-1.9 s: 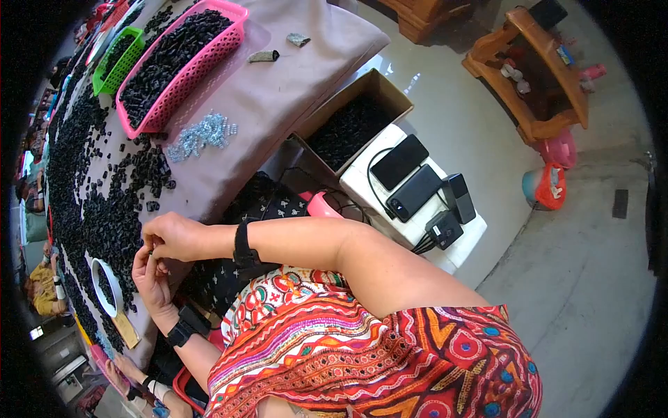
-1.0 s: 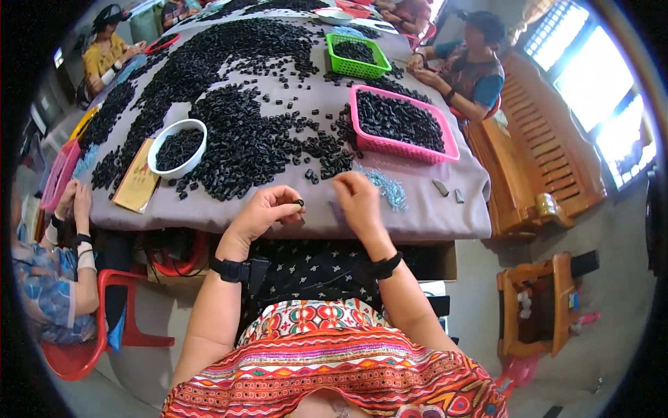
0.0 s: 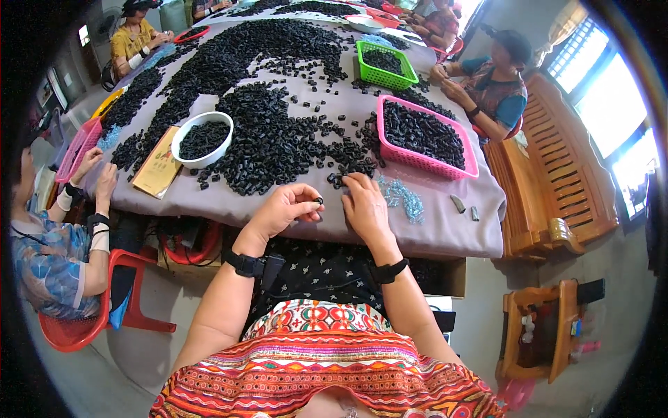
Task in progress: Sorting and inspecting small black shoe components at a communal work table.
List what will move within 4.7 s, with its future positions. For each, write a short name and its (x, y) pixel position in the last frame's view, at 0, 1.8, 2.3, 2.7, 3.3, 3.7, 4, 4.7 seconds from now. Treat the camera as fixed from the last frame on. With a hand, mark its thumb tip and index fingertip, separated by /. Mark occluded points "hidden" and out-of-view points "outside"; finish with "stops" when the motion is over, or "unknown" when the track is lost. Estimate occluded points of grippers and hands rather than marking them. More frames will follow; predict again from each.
right hand: (350, 195)/(350, 177) (339, 159)/(339, 155) (338, 162)/(337, 158) (324, 184)/(322, 181) (324, 186)/(321, 182) (319, 193)/(317, 181) (314, 205)/(324, 190) (320, 199)/(330, 191)

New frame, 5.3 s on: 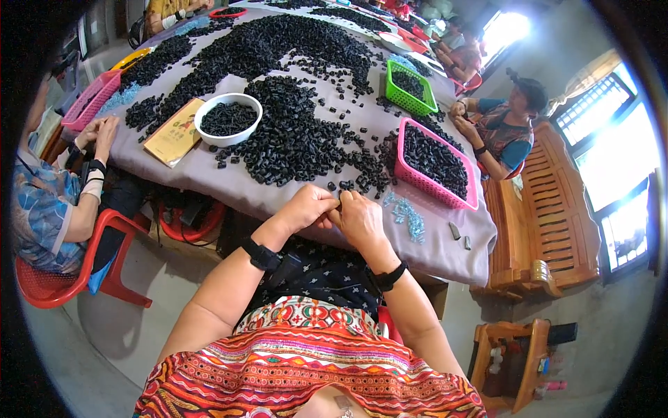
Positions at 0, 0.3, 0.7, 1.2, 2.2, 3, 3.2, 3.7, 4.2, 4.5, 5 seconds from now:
left hand: (338, 200)/(338, 214) (339, 199)/(338, 214) (332, 182)/(333, 179) (333, 193)/(332, 185) (329, 196)/(329, 190) (327, 206)/(329, 198) (325, 206)/(327, 199) (319, 206)/(322, 200) stops
right hand: (332, 208)/(345, 205) (333, 207)/(344, 205) (397, 154)/(404, 155) (394, 196)/(395, 194) (553, 190)/(520, 155) (530, 151)/(498, 112) (543, 144)/(513, 105) (561, 141)/(542, 102) (565, 167)/(555, 134) (569, 176)/(563, 145) (572, 190)/(568, 163)

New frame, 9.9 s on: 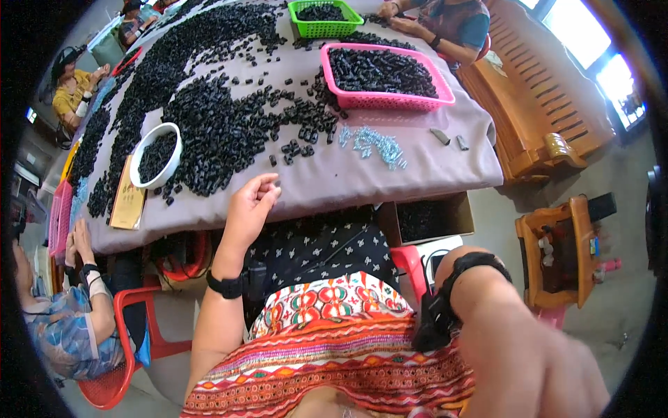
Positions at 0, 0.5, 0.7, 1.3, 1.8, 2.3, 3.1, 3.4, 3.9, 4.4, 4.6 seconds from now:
small black plastic shell piece: hidden (272, 165) (272, 163) (266, 167) (283, 175) (303, 186) (294, 183) (301, 190) (304, 193) hidden hidden
left hand: (277, 193)/(277, 180) (276, 170)/(273, 159) (275, 168)/(272, 161) (268, 172)/(266, 166) (279, 186)/(280, 179) (305, 191)/(306, 184) (297, 186)/(301, 179) (298, 185)/(302, 181) (304, 195)/(308, 195) (276, 182)/(281, 182) (290, 189)/(294, 190)
right hand: (484, 356)/(475, 379) (341, 151)/(344, 145) (340, 149)/(346, 145) (347, 142)/(347, 138) (266, 160)/(262, 152) (315, 176)/(310, 163) (315, 186)/(310, 170) (310, 185)/(307, 167) (310, 188)/(304, 176) (282, 187)/(275, 178) (292, 187)/(278, 181)

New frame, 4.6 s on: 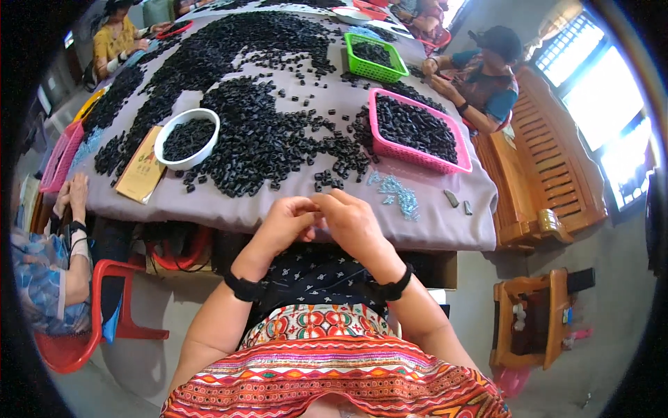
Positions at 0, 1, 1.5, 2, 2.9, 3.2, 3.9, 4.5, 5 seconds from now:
small black plastic shell piece: hidden (304, 190) (303, 191) (305, 193) (324, 210) (321, 206) (315, 204) (319, 209) hidden
small black plastic clip piece: hidden hidden (321, 157) (326, 174) (327, 206) (323, 202) (313, 199) (317, 205) hidden
left hand: (321, 212)/(323, 214) (305, 192)/(305, 190) (304, 193)/(305, 192) (305, 195)/(306, 193) (324, 212)/(328, 205) (321, 209)/(325, 205) (310, 202)/(315, 201) (317, 203)/(320, 217) (315, 200)/(320, 209)
right hand: (327, 212)/(316, 202) (322, 157)/(317, 144) (327, 159)/(323, 155) (332, 177)/(327, 169) (335, 205)/(332, 201) (330, 205)/(319, 193) (308, 213)/(316, 199) (314, 213)/(322, 207) (398, 134)/(410, 123)

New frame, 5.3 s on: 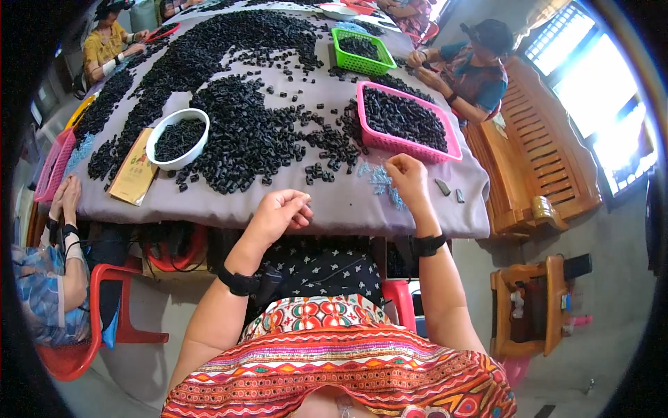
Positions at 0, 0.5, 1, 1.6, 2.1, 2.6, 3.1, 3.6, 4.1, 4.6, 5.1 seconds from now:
small black plastic shell piece: hidden hidden hidden hidden hidden (269, 180) (272, 177) (275, 178) (305, 200) hidden hidden
left hand: (305, 197)/(311, 202) (310, 182)/(307, 172) (314, 190)/(309, 178) (315, 191)/(307, 185) (309, 189)/(306, 181) (245, 178)/(246, 174) (269, 182)/(269, 173) (274, 182)/(273, 176) (307, 203)/(312, 198) (310, 214)/(316, 211) (307, 210)/(312, 209)
right hand: (387, 165)/(388, 166) (374, 187)/(374, 183) (373, 186)/(374, 183) (356, 190)/(357, 186) (324, 194)/(325, 188) (329, 189)/(328, 184) (328, 191)/(329, 186) (326, 191)/(327, 187) (315, 198)/(312, 194) (315, 220)/(307, 204) (311, 223)/(301, 204)

